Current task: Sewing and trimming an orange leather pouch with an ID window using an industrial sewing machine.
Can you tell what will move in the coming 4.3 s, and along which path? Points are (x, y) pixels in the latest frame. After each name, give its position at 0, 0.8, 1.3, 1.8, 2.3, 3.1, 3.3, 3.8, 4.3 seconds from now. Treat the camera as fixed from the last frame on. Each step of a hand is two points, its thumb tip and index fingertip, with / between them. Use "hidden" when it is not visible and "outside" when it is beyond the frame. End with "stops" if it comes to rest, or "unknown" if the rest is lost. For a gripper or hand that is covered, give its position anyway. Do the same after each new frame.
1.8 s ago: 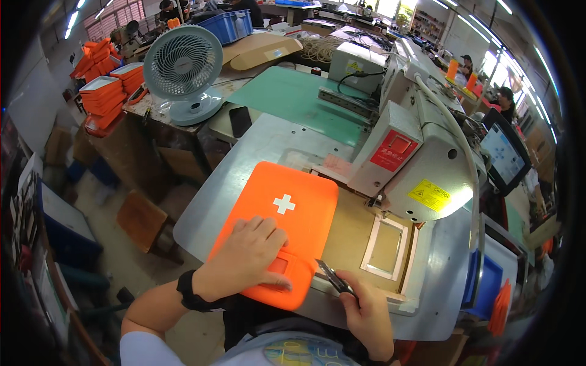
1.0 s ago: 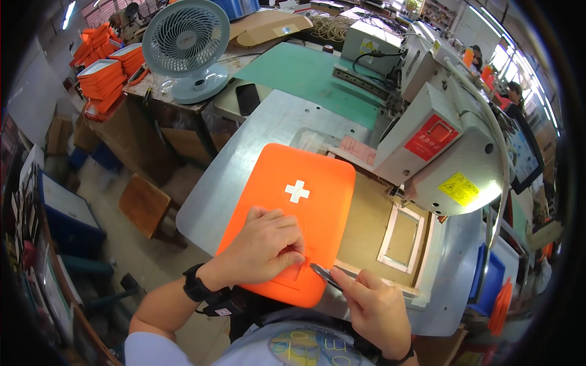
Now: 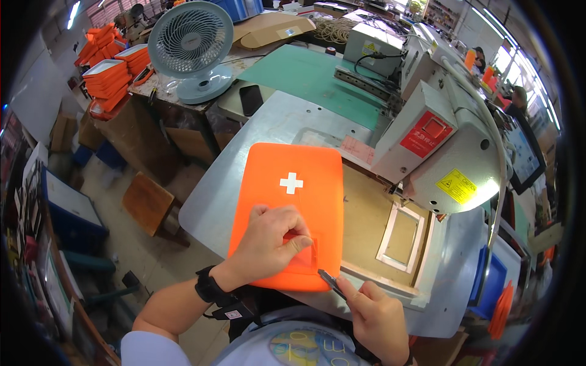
orange pouch shell with white cross: (289, 213) (278, 216) (279, 216) (280, 214) (294, 225) (294, 227) (296, 228) (302, 231) (300, 232)
orange-framed clear ID window: (299, 258) (296, 258) (299, 258) (304, 261) (309, 264) (310, 264) (315, 263) (331, 256) (332, 256)
metal thread snips: (332, 284) (356, 260) (356, 260) (354, 265) (366, 256) (352, 271) (341, 284) (345, 293) (344, 297)
left hand: (307, 241)/(298, 240) (328, 243)/(321, 239) (328, 243)/(322, 240) (326, 244)/(323, 233) (343, 247)/(338, 240) (339, 243)/(332, 239) (343, 239)/(336, 237) (353, 226)/(346, 227) (355, 226)/(347, 224)
right hand: (356, 302)/(342, 278) (381, 275)/(364, 253) (380, 278)/(365, 255) (372, 282)/(362, 260) (378, 275)/(374, 254) (365, 293)/(359, 268) (359, 306)/(351, 283) (361, 310)/(354, 289) (364, 318)/(354, 294)

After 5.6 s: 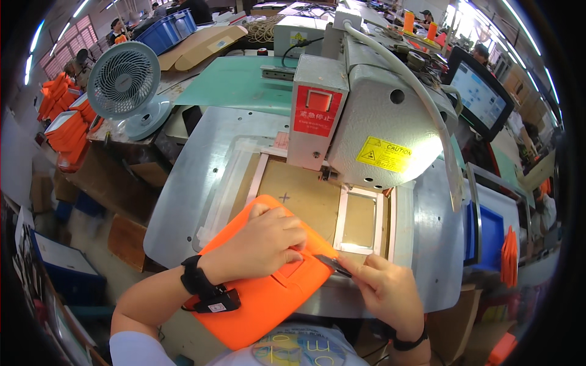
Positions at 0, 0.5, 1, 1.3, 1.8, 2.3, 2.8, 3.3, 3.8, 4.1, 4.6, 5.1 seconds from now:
orange pouch shell with white cross: (261, 273) (262, 273) (261, 265) (260, 264) (253, 260) (253, 260) (253, 260) (249, 264) stops
orange-framed clear ID window: (287, 265) (286, 264) (286, 246) (285, 247) (269, 208) (200, 195) (185, 203) (63, 214) (190, 249) (185, 250) (152, 248) (173, 259)
metal thread snips: (334, 265) (318, 286) (315, 271) (313, 278) (302, 292) (431, 233) (423, 239) stops
left hand: (298, 261)/(292, 251) (297, 257)/(287, 251) (297, 238)/(284, 233) (297, 239)/(283, 234) (279, 201)/(270, 203) (191, 169)/(199, 167) (179, 169)/(188, 169) (49, 202)/(51, 191) (177, 243)/(175, 225) (174, 242)/(179, 232) (137, 236)/(143, 225) (169, 245)/(175, 232)
right hand: (355, 278)/(342, 259) (340, 304)/(324, 284) (337, 289)/(322, 268) (336, 296)/(318, 274) (334, 307)/(314, 287) (432, 253)/(436, 230) (395, 279)/(382, 247) (260, 263)/(248, 225) (195, 240)/(199, 217) (194, 220)/(199, 220) (182, 281)/(173, 275) (172, 231)/(163, 224)

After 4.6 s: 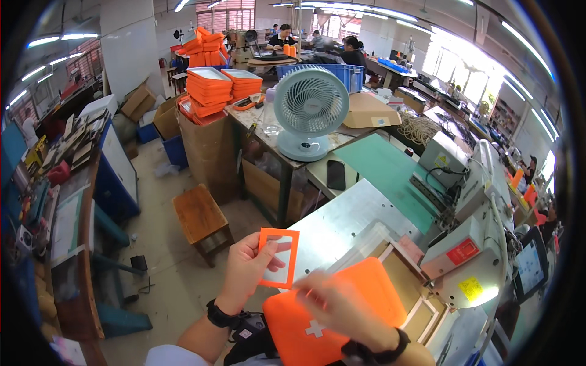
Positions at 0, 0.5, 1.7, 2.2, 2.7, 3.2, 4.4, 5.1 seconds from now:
orange-framed clear ID window: (277, 258) (300, 280) (311, 264) (312, 287) (239, 219) (286, 256) (317, 282) (319, 281)
left hand: (273, 241)/(281, 236) (305, 268)/(310, 261) (297, 257)/(308, 249) (316, 272)/(320, 273) (230, 205)/(237, 207) (283, 244)/(289, 235) (314, 270)/(321, 263) (316, 268)/(322, 261)
right hand: (301, 300)/(295, 292) (320, 262)/(317, 253) (327, 271)/(331, 262) (333, 262)/(335, 264) (341, 272)/(341, 286) (319, 252)/(319, 240) (337, 256)/(343, 256) (348, 254)/(354, 257)

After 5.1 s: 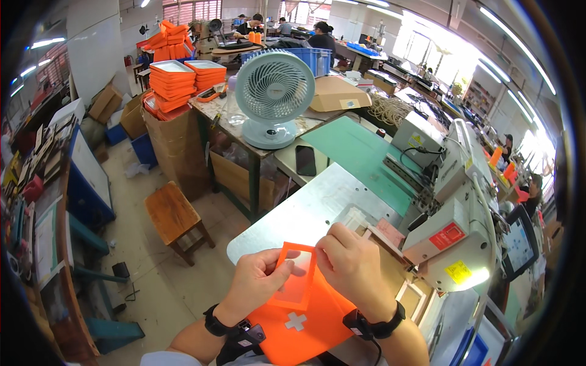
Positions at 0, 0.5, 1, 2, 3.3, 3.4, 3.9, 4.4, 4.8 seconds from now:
orange-framed clear ID window: (295, 275) (296, 275) (295, 269) (304, 270) (299, 268) (299, 267) (299, 266) (307, 266) (298, 266)
left hand: (289, 262)/(296, 253) (288, 266)/(295, 254) (287, 259)/(293, 249) (299, 268)/(300, 252) (293, 262)/(293, 250) (295, 263)/(295, 249) (293, 262)/(295, 249) (304, 269)/(305, 251) (292, 259)/(294, 247)
right hand: (323, 245)/(329, 248) (322, 251)/(325, 250) (334, 242)/(343, 246) (324, 253)/(325, 250) (328, 259)/(329, 258) (323, 261)/(323, 257) (334, 257)/(337, 256) (320, 265)/(324, 266) (332, 264)/(334, 264)

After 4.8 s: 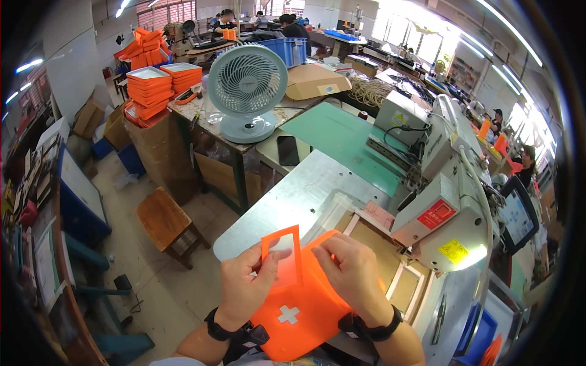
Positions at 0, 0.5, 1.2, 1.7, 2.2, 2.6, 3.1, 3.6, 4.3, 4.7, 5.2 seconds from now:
orange-framed clear ID window: (283, 259) (291, 254) (284, 252) (278, 251) (291, 253) (272, 248) (269, 245) (267, 243) (269, 267) (268, 265) (266, 259)
left hand: (275, 252)/(277, 239) (283, 256)/(281, 243) (278, 252)/(277, 237) (271, 246)/(270, 230) (282, 257)/(281, 241) (266, 244)/(265, 227) (284, 258)/(292, 265) (282, 252)/(293, 259) (293, 266)/(296, 258) (292, 264)/(295, 257) (288, 262)/(295, 260)
right hand: (318, 253)/(321, 253) (303, 261)/(310, 263) (303, 267)/(305, 264) (312, 265)/(314, 263) (303, 269)/(309, 269) (309, 265)/(311, 264) (323, 255)/(329, 259) (304, 275)/(304, 272) (309, 259)/(304, 264) (308, 259)/(307, 255) (304, 293)/(307, 292)

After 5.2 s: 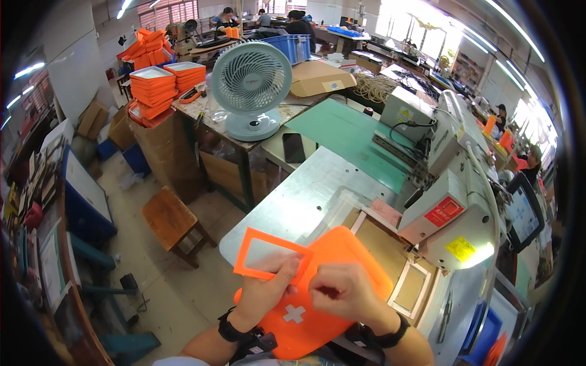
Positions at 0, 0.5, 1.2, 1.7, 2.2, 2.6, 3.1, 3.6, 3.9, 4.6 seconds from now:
orange-framed clear ID window: (272, 257) (267, 250) (268, 263) (273, 265) (272, 265) (264, 257) (273, 268) (272, 266) (264, 258) (257, 251)
left hand: (294, 261)/(301, 258) (288, 251)/(296, 249) (285, 260)/(299, 254) (289, 261)/(302, 257) (288, 260)/(302, 256) (277, 251)/(293, 245) (292, 261)/(301, 255) (288, 259)/(299, 246) (281, 254)/(297, 245) (271, 246)/(293, 243)
right hand: (310, 292)/(314, 290) (310, 277)/(311, 273) (318, 253)/(320, 253) (316, 252)/(317, 251) (318, 248)/(323, 250) (308, 265)/(308, 261) (307, 262)/(312, 261) (305, 262)/(311, 264) (311, 262)/(315, 260) (313, 270)/(319, 268)

